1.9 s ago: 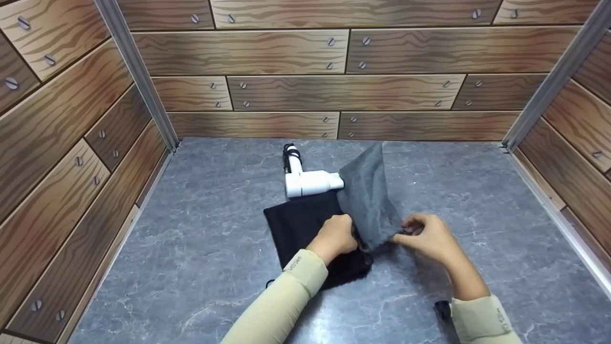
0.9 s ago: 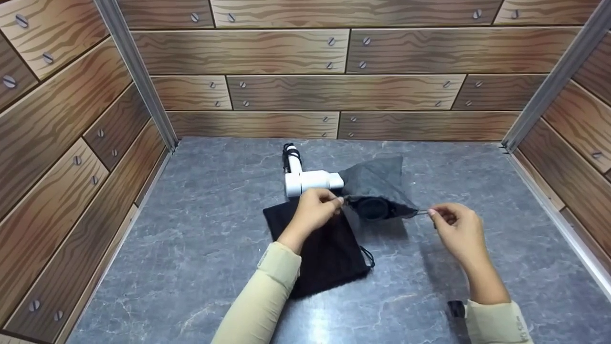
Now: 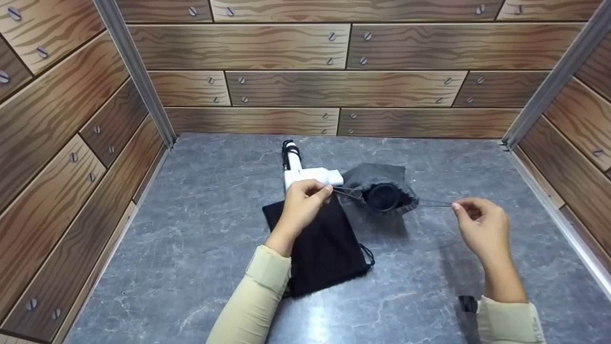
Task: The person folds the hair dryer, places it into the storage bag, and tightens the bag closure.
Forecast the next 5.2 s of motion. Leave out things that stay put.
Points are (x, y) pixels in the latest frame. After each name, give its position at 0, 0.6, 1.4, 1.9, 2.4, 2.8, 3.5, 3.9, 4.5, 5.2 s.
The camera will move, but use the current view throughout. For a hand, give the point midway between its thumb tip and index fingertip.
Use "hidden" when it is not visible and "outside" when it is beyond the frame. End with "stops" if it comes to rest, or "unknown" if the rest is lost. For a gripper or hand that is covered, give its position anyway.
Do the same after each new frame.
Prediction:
gray drawstring bag: (376, 182) (376, 193) (376, 197) (375, 198) (373, 200) (373, 199) (373, 199) (382, 197) stops
black hair dryer: (383, 198) (372, 219) (375, 233) (368, 237) (364, 241) (364, 241) (368, 238) (368, 224) hidden hidden
left hand: (339, 196) (347, 204) (361, 227) (360, 224) (350, 234) (343, 233) (357, 243) (353, 228) (346, 230) (331, 214)
right hand: (457, 209) (432, 217) (433, 215) (414, 229) (411, 242) (404, 241) (402, 240) (402, 240) (411, 248) (428, 242)

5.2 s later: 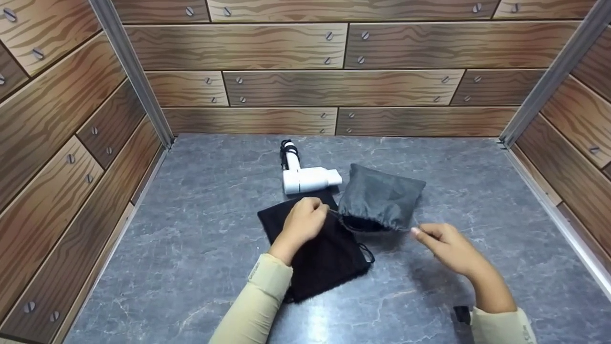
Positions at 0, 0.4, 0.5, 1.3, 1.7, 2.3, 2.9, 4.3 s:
left hand: (330, 214) (328, 210) (327, 210) (310, 207) (310, 210) (320, 219) (340, 218) (331, 212)
right hand: (427, 241) (440, 235) (442, 234) (463, 232) (456, 227) (456, 221) (466, 215) (427, 207)

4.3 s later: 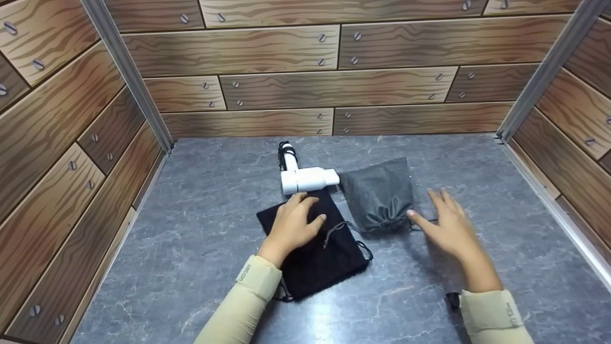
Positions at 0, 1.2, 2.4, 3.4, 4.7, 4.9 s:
left hand: (329, 211) (300, 198) (292, 191) (293, 181) (301, 179) (301, 177)
right hand: (424, 204) (395, 192) (354, 187) (335, 193) (340, 187) (341, 187)

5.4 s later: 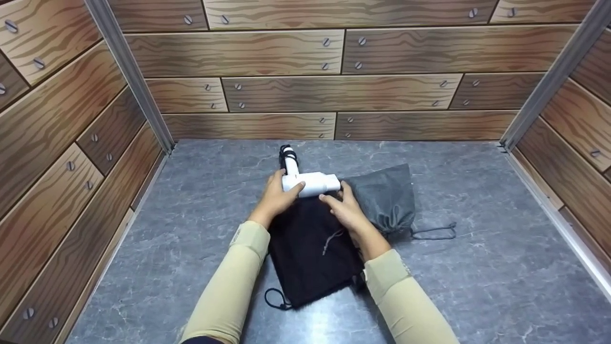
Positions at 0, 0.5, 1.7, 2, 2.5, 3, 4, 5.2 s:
white folding hair dryer: (305, 182) (305, 182) (315, 182) (320, 183) (328, 184) (337, 186) (338, 194) (344, 193)
left hand: (303, 180) (301, 180) (306, 183) (314, 184) (324, 187) (320, 184) (309, 178) (320, 179)
right hand: (341, 192) (342, 192) (347, 187) (354, 183) (360, 182) (370, 181) (370, 187) (375, 183)

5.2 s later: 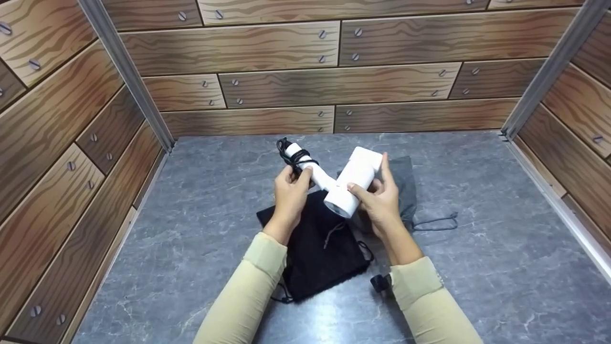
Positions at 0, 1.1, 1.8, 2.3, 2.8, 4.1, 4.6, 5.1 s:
white folding hair dryer: (344, 185) (347, 186) (346, 191) (369, 182) (384, 177) (379, 185) (374, 188) (367, 197)
black drawstring bag: (315, 245) (315, 245) (315, 245) (315, 245) (315, 245) (305, 248) (304, 234) (306, 228)
left hand: (319, 172) (336, 181) (337, 186) (339, 193) (343, 264) (334, 229) (327, 207) (324, 198)
right hand: (375, 175) (373, 178) (371, 184) (393, 179) (408, 175) (405, 180) (400, 182) (390, 189)

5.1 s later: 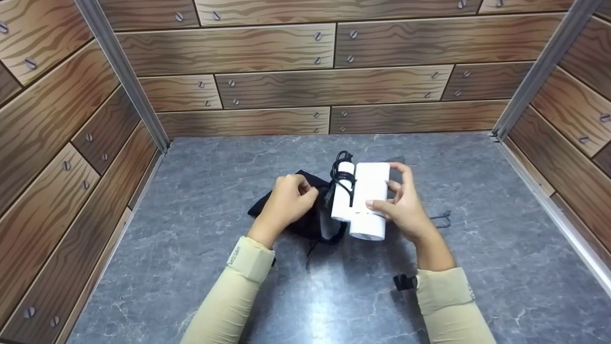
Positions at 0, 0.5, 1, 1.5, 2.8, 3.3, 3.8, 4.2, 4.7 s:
white folding hair dryer: (363, 196) (357, 195) (353, 193) (353, 188) (354, 188) (352, 186) (346, 185) (345, 185) (342, 189)
black drawstring bag: (305, 221) (305, 222) (307, 223) (305, 229) (279, 208) (280, 209) (307, 232) (309, 236) (308, 240)
left hand: (321, 197) (323, 200) (326, 199) (331, 200) (336, 203) (336, 198) (333, 193) stops
right hand: (385, 188) (379, 188) (375, 187) (374, 186) (370, 187) (366, 188) (362, 191) (361, 187) (355, 192)

